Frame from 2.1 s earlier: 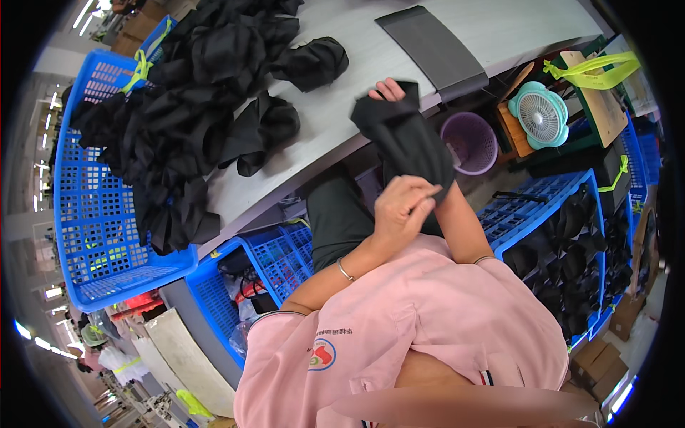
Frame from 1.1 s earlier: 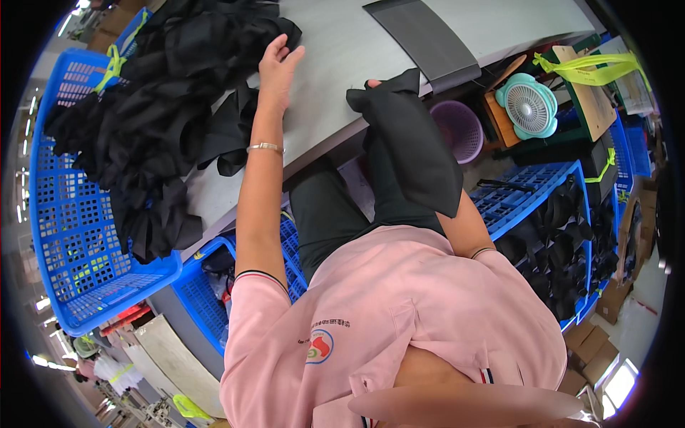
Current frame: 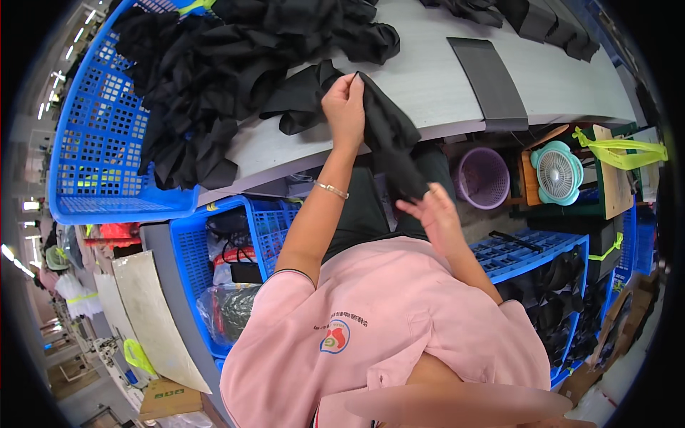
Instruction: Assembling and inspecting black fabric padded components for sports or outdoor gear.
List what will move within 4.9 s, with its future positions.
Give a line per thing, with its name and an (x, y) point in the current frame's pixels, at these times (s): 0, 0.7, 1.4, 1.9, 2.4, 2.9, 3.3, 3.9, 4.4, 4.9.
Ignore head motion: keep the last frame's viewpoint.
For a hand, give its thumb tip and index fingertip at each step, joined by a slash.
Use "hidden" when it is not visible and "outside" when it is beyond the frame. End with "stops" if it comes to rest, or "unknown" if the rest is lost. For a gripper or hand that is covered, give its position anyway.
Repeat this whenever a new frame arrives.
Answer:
black fabric sleeve cover: (390, 134) (421, 206) (430, 220) (441, 223) (437, 215) (337, 190) (365, 185) (387, 169) (371, 169) (383, 183)
left hand: (360, 77)/(364, 80) (405, 133)/(406, 137) (428, 216)/(437, 217) (460, 214)/(472, 210) (456, 208)/(465, 194) (362, 159)/(363, 142) (384, 173)/(391, 145) (389, 175)/(405, 156) (403, 173)/(414, 149) (409, 178)/(420, 157)
right hand: (426, 191)/(415, 175) (444, 175)/(424, 156) (404, 140)/(404, 138) (352, 182)/(354, 183) (351, 240)/(353, 243) (410, 175)/(411, 162) (393, 163)/(398, 158) (442, 130)/(435, 136) (427, 169)/(438, 146) (433, 178)/(437, 160)

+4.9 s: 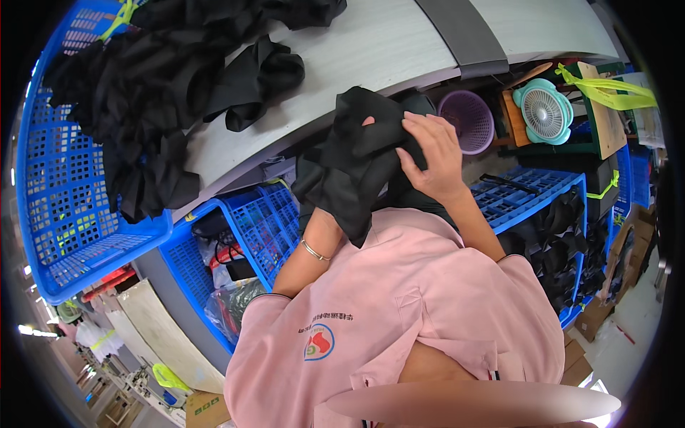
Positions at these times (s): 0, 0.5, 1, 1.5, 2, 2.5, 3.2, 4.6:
black fabric sleeve cover: (353, 160) (351, 151) (372, 39) (384, 31) (380, 32) (380, 32) (382, 30) (370, 34)
dark gray flat insert panel: (463, 29) (463, 29) (463, 29) (463, 29) (463, 29) (463, 29) (456, 16) (400, 133)
left hand: (382, 150)/(390, 122) (347, 134)/(357, 114) (357, 106)/(358, 95) (375, 50)/(379, 44) (371, 56)/(367, 45) (357, 51)/(341, 26) (375, 83)/(367, 67) (339, 85)/(338, 57)
right hand: (410, 143)/(410, 125) (424, 185)/(435, 172) (441, 35)/(444, 25) (402, 58)/(405, 61) (415, 42)/(400, 43) (403, 59)/(415, 38) (462, 31)/(463, 30) (424, 157)/(422, 131)

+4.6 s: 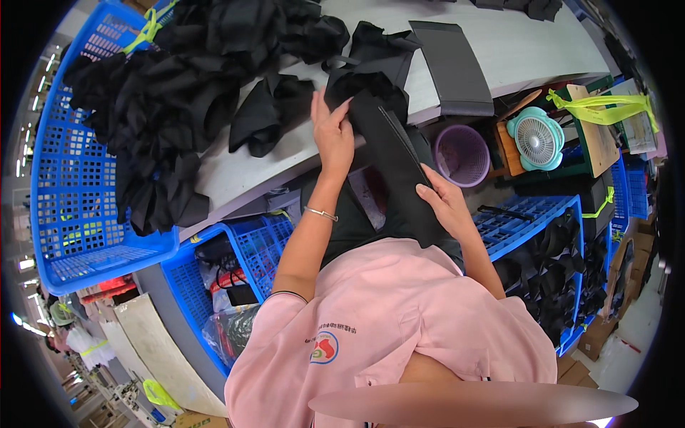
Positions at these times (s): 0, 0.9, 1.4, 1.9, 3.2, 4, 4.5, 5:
black fabric sleeve cover: (371, 73) (392, 88) (412, 99) (415, 98) (379, 86) (398, 92) (402, 115) (402, 165)
dark gray flat insert panel: (398, 166) (409, 164) (415, 163) (423, 164) hidden hidden hidden hidden
left hand: (343, 120)/(343, 95) (399, 172)/(410, 148) (394, 157)/(387, 117) (396, 153)/(406, 123) (363, 150)/(370, 145) (398, 159)/(403, 168) (366, 160)/(372, 155) (372, 168)/(378, 159)
right hand: (420, 188)/(418, 164) (403, 131)/(400, 119) (427, 111)/(414, 102) (431, 120)/(416, 111) (383, 133)/(384, 118) (381, 141)/(379, 131) (383, 169)/(389, 164) (430, 161)/(424, 159)

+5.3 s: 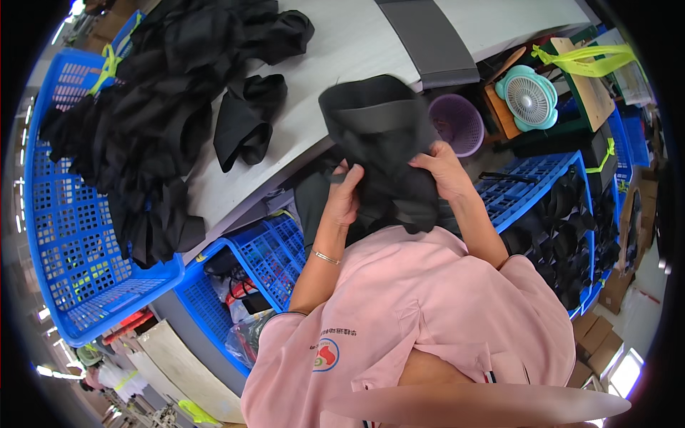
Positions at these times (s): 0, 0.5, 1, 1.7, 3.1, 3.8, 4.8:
black fabric sleeve cover: (382, 152) (384, 160) (390, 161) (507, 164) hidden hidden hidden
black fabric sleeve cover: (248, 118) (248, 118) (248, 118) (248, 118) (248, 118) (307, 119) (360, 125)
left hand: (363, 169)/(366, 157) (373, 166)/(373, 152) (379, 166)/(373, 152) (433, 171)/(430, 147) (327, 168)/(326, 157) (324, 156)/(325, 147) (295, 106)/(306, 111)
right hand: (409, 156)/(405, 151) (414, 153)/(407, 158) (411, 157)/(427, 160) (513, 211)/(518, 204) (293, 95)/(288, 86) (342, 169)/(337, 161) (350, 154)/(337, 145)

